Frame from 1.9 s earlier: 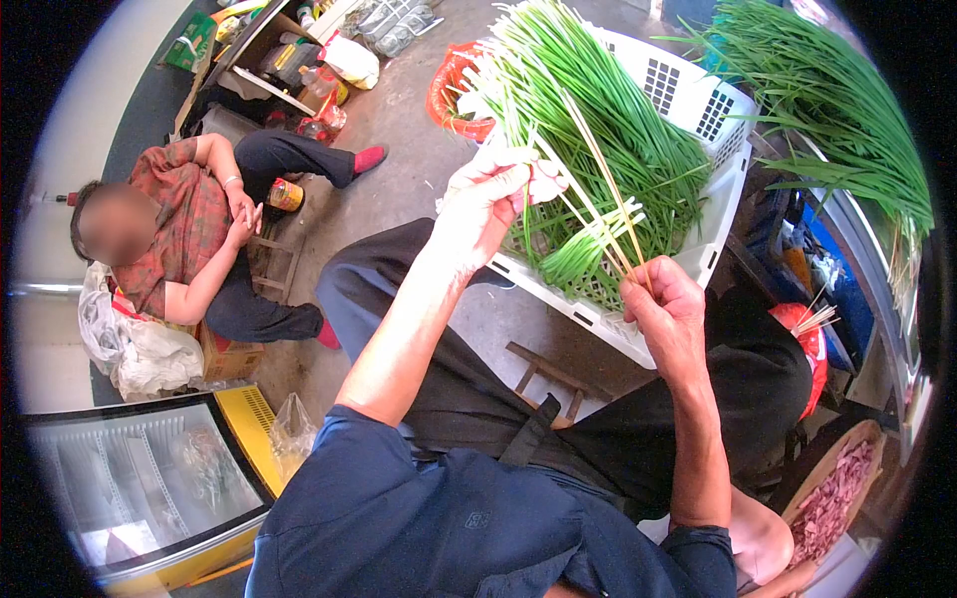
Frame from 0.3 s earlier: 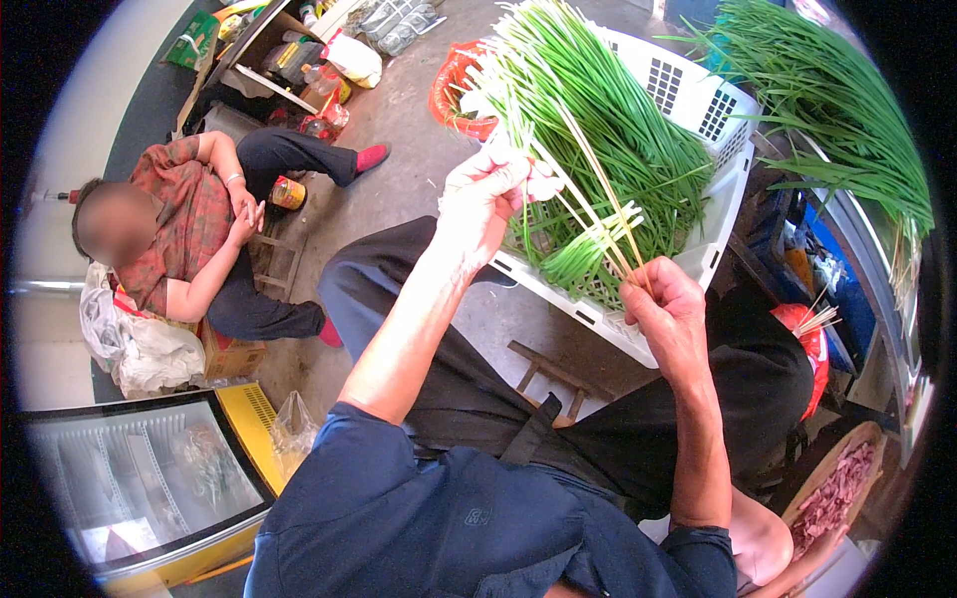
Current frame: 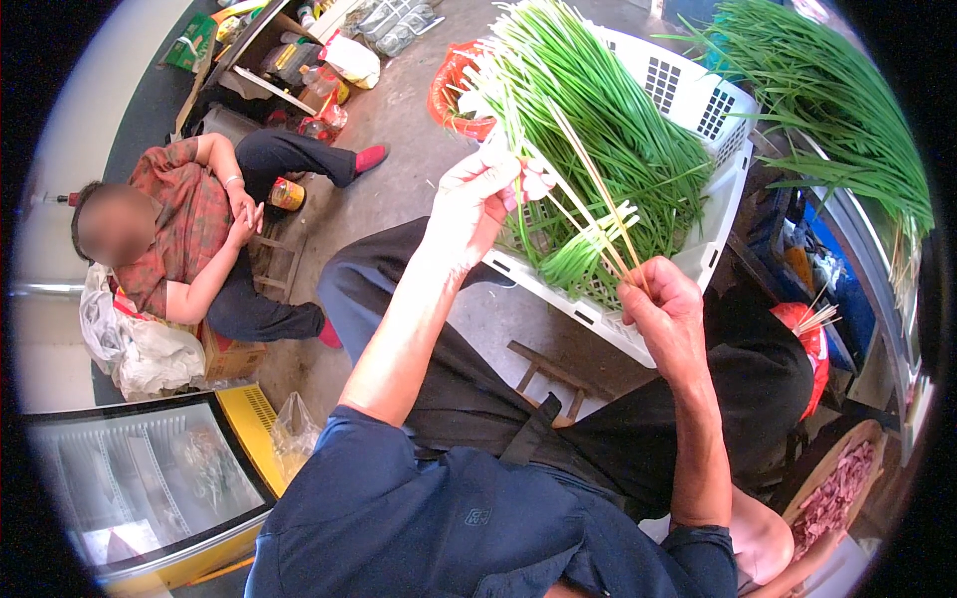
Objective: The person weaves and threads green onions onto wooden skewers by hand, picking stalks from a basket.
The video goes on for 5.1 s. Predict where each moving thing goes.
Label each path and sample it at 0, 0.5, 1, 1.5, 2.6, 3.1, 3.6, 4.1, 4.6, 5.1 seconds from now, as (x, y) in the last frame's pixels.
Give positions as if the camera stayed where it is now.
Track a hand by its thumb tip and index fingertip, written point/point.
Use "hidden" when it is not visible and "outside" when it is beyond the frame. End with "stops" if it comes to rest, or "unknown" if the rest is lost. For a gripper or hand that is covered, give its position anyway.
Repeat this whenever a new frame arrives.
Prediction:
wooden skewers with green onions: (607, 229) (607, 230) (623, 213) (619, 214) (633, 212) (628, 208) (627, 193) (610, 191) stops
green onion stalk: (519, 172) (561, 214) hidden hidden hidden hidden hidden hidden hidden hidden
green onion stalk: hidden hidden hidden (494, 142) (497, 162) (496, 123) (496, 124) (516, 126) (516, 121) (524, 123)
left hand: (507, 165)/(516, 164) (569, 222)/(578, 215) (507, 130)/(496, 128) (492, 162)/(499, 144) (484, 159)/(485, 154) (497, 102)/(500, 97) (508, 105)/(518, 94) (522, 126)/(530, 111) (520, 119)/(528, 103) (524, 126)/(522, 106)
right hand: (626, 288)/(630, 297) (625, 288)/(630, 297) (637, 275)/(641, 283) (633, 273)/(637, 280) (644, 270)/(649, 280) (637, 266)/(642, 274) (630, 252)/(635, 260) (617, 248)/(620, 256) stops

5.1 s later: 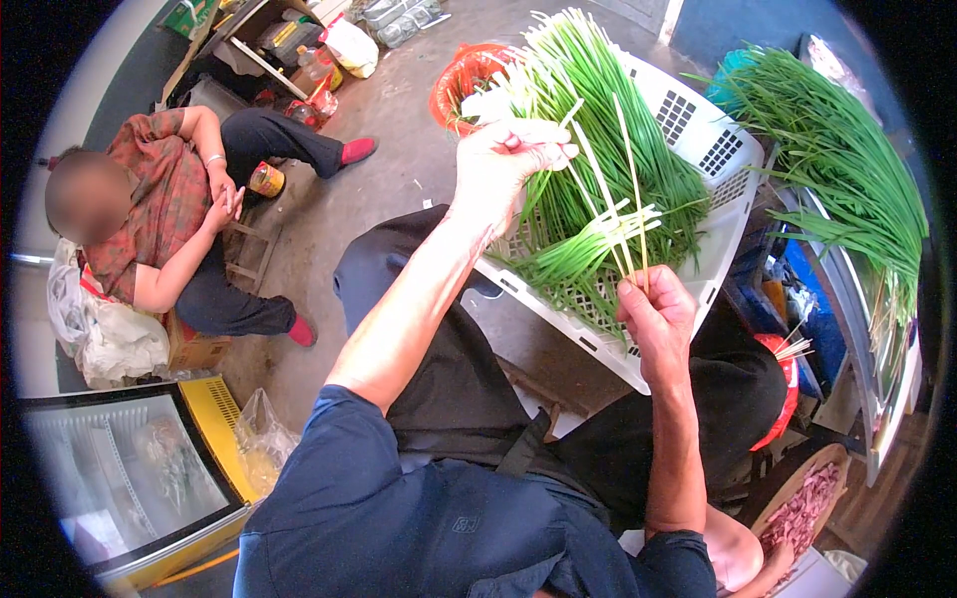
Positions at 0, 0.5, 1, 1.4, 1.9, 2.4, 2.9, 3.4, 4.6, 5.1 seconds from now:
green onion stalk: (552, 144) (557, 163) (549, 169) (591, 219) hidden hidden hidden hidden hidden hidden
green onion stalk: hidden hidden hidden hidden (525, 144) (530, 164) (540, 158) (547, 159) hidden hidden
left hand: (552, 146)/(551, 125) (552, 162)/(548, 133) (550, 162)/(539, 135) (578, 200)/(577, 182) (524, 135)/(512, 133) (534, 146)/(530, 142) (538, 152)/(536, 147) (544, 157)/(545, 151) (543, 143)/(523, 144) (536, 140)/(533, 137)

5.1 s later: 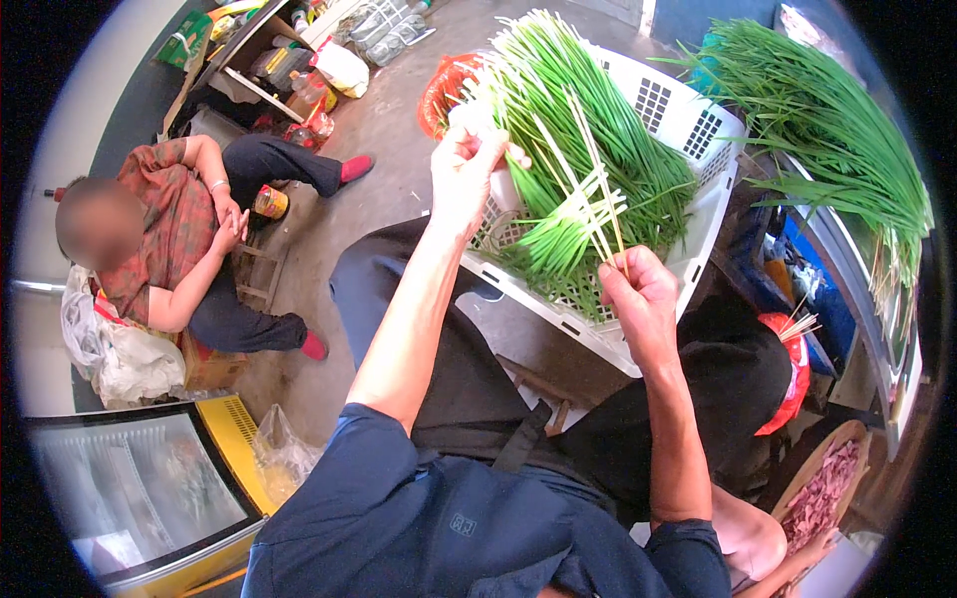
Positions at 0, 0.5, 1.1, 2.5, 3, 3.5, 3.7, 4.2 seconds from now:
green onion stalk: hidden hidden hidden (497, 132) (484, 121) (360, 100) (454, 126) (514, 156)
left hand: (507, 139)/(505, 137) (509, 159)/(507, 145) (505, 160)/(505, 141) (490, 123)/(480, 131) (476, 112)/(474, 117) (336, 43)/(342, 40) (460, 96)/(459, 77) (513, 159)/(519, 138)

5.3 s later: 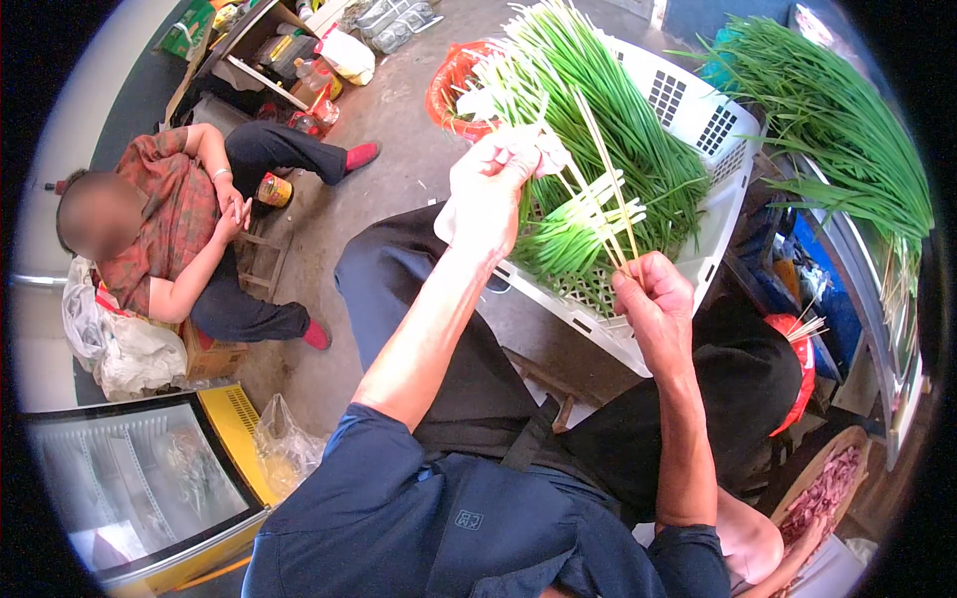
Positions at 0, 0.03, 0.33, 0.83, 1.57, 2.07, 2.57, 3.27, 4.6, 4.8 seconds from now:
green onion stalk: (535, 149) (536, 150) (529, 154) (579, 199) hidden hidden hidden hidden hidden hidden
green onion stalk: hidden hidden hidden hidden (487, 124) (528, 156) (525, 153) (551, 181) hidden hidden
left hand: (533, 149)/(536, 129) (534, 149)/(537, 130) (523, 147)/(535, 136) (575, 200)/(586, 190) (487, 108)/(491, 105) (525, 152)/(532, 138) (525, 149)/(531, 137) (550, 175)/(556, 169) (527, 146)/(527, 134) (525, 148)/(526, 136)

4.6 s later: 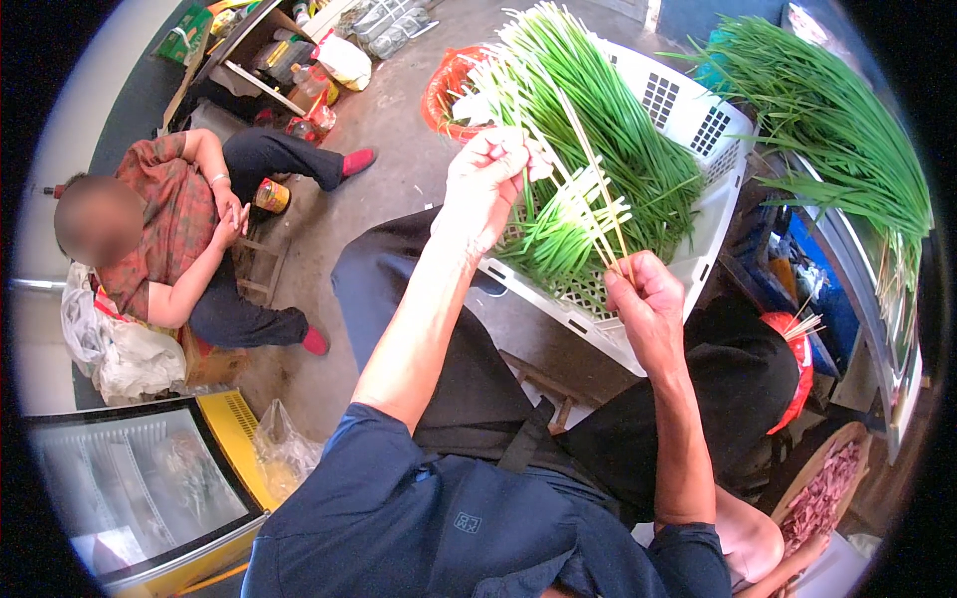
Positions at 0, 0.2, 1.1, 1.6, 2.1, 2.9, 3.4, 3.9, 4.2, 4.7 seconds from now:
green onion stalk: (525, 154) (527, 156) (526, 156) (527, 157) (580, 180) hidden hidden hidden hidden hidden
green onion stalk: hidden hidden hidden hidden hidden (495, 135) (517, 159) (517, 160) (519, 161) (527, 159)
left hand: (521, 149)/(521, 138) (519, 151)/(520, 139) (522, 157)/(523, 146) (519, 156)/(528, 147) (560, 185)/(560, 151) (481, 118)/(481, 123) (513, 154)/(516, 138) (512, 154)/(515, 136) (517, 160)/(521, 143) (524, 160)/(527, 138)

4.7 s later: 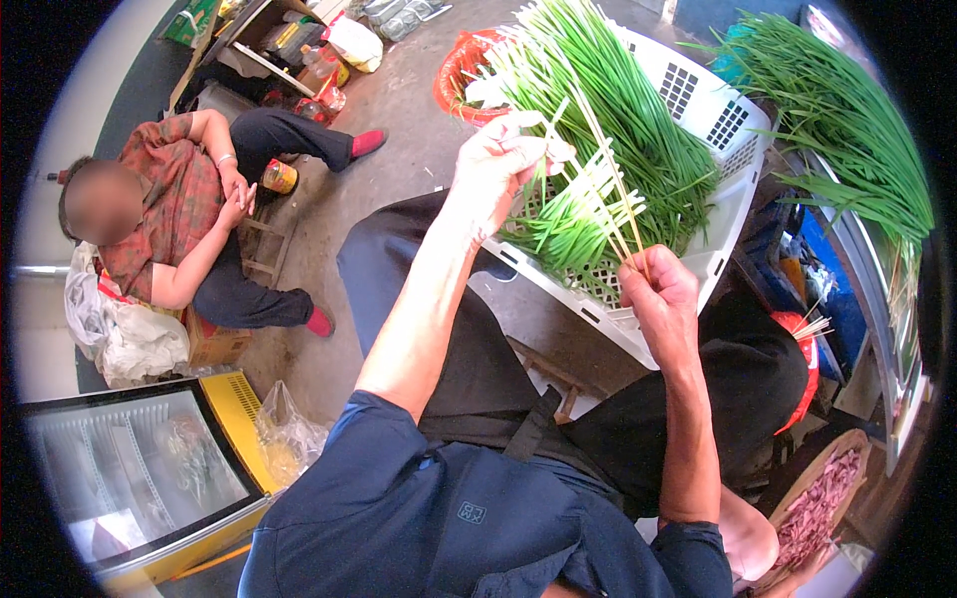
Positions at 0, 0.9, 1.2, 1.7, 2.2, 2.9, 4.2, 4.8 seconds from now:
green onion stalk: hidden (512, 126) (505, 111) (539, 138) (548, 132) (553, 135) hidden hidden
green onion stalk: hidden hidden hidden hidden hidden hidden (510, 119) (538, 136)
left hand: (543, 143)/(546, 122) (511, 117)/(503, 121) (499, 98)/(503, 96) (541, 133)/(541, 123) (546, 135)/(547, 128) (545, 136)/(554, 131) (502, 99)/(499, 99) (538, 128)/(541, 107)

